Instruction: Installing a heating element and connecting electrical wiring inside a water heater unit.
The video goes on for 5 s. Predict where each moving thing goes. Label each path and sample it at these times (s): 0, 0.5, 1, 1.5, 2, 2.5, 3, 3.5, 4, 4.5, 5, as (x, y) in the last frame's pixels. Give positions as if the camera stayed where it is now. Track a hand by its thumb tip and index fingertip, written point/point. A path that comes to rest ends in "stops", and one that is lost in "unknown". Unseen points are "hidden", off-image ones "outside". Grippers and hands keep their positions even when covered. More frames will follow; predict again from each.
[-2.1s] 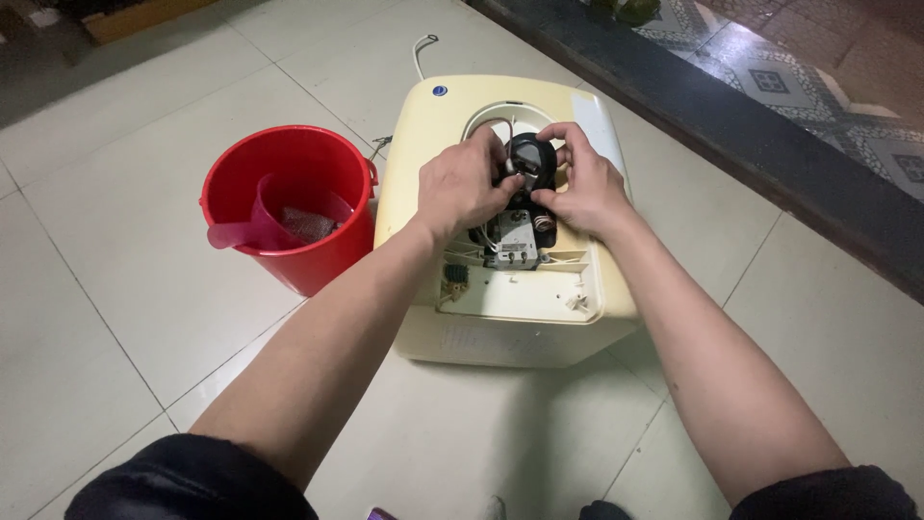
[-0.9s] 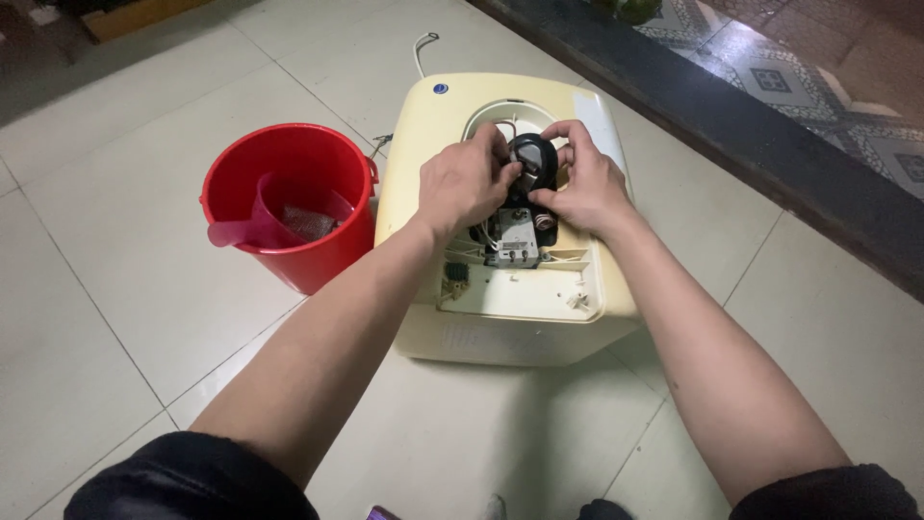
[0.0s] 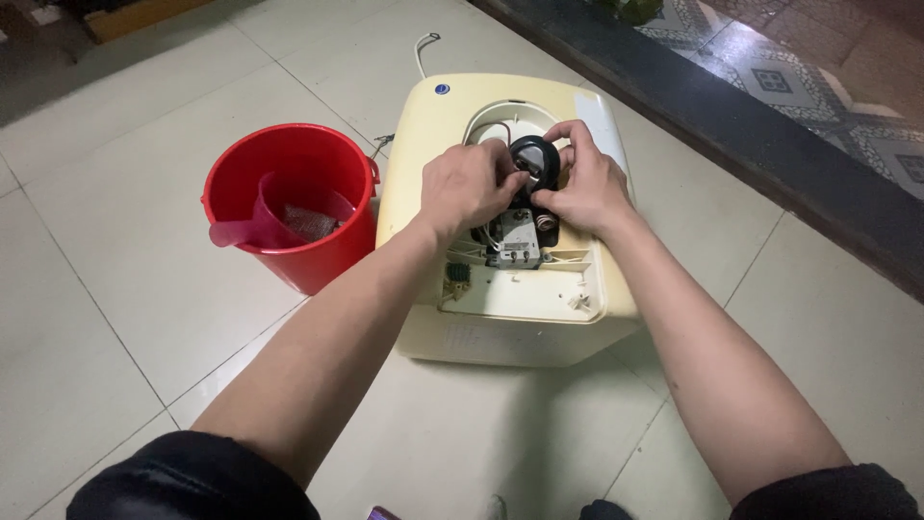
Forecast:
left hand: (518, 177)/(505, 181) (518, 182)/(509, 183) (518, 183)/(504, 172) (520, 185)/(512, 160) (518, 184)/(505, 159) (516, 182)/(507, 160) (520, 186)/(513, 160) stops

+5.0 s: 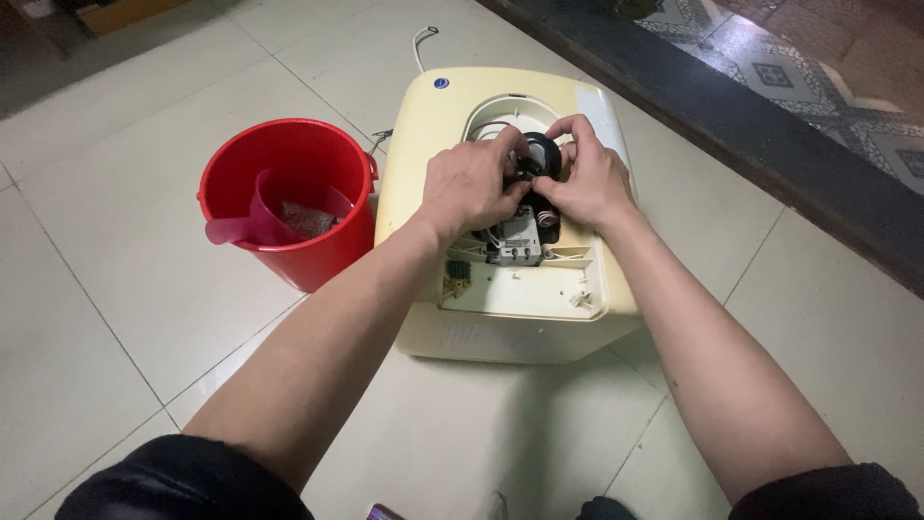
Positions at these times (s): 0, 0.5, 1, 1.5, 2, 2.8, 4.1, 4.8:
left hand: (519, 187)/(517, 157) (518, 188)/(514, 158) (519, 187)/(514, 157) (519, 187)/(512, 157) (526, 172)/(508, 164) (528, 158)/(509, 164) (527, 169)/(511, 171) (523, 178)/(519, 169)
right hand: (540, 184)/(553, 141) (539, 185)/(552, 142) (539, 185)/(553, 141) (541, 184)/(553, 142) (539, 182)/(553, 141) (532, 187)/(551, 141) (536, 181)/(549, 138) (540, 170)/(528, 148)

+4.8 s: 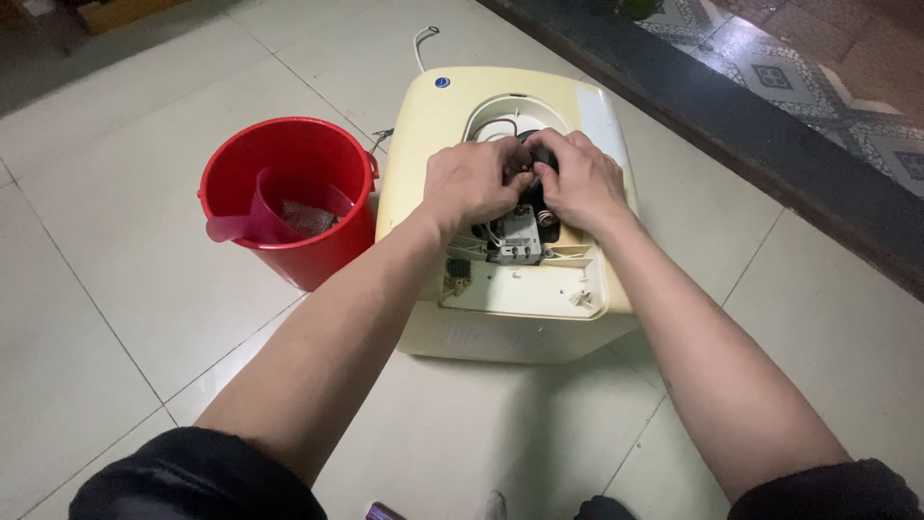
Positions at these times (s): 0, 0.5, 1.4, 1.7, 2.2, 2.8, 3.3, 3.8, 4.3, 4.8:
left hand: (524, 176)/(520, 167) (512, 174)/(506, 167) (507, 181)/(489, 179) (508, 181)/(491, 180) (512, 179)/(495, 180) (512, 181)/(495, 180) (510, 175)/(488, 175) stops

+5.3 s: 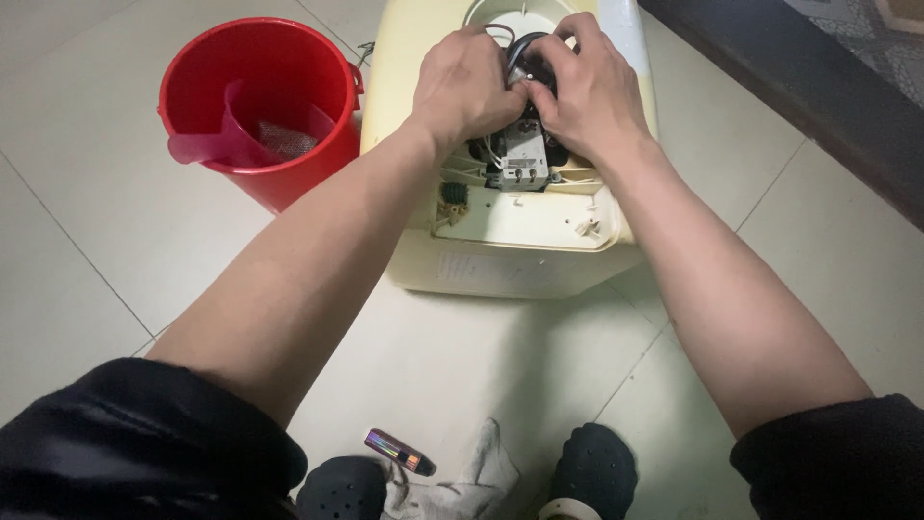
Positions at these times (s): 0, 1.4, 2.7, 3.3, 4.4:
left hand: (514, 88)/(493, 86) (506, 74)/(500, 67) (507, 75)/(500, 46) (501, 80)/(501, 24) (500, 79)/(502, 25)

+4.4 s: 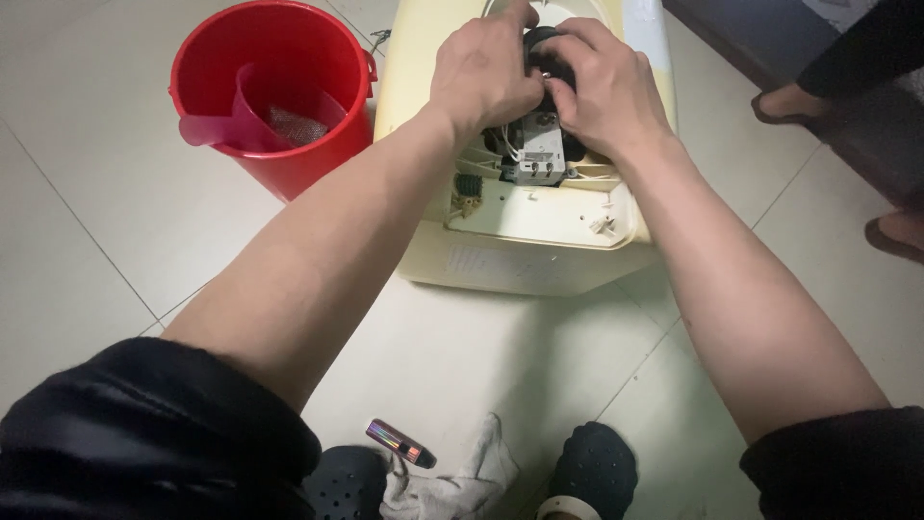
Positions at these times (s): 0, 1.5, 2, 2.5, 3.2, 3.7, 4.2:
left hand: (522, 76)/(526, 21) (528, 79)/(529, 24) (530, 79)/(530, 25) (531, 81)/(531, 24) (538, 68)/(531, 15) (537, 74)/(535, 4) (545, 76)/(537, 13)
right hand: (556, 82)/(545, 50) (557, 84)/(547, 51) (556, 85)/(550, 53) (564, 87)/(560, 49) (572, 88)/(558, 50) (574, 95)/(573, 50) (583, 68)/(592, 13)

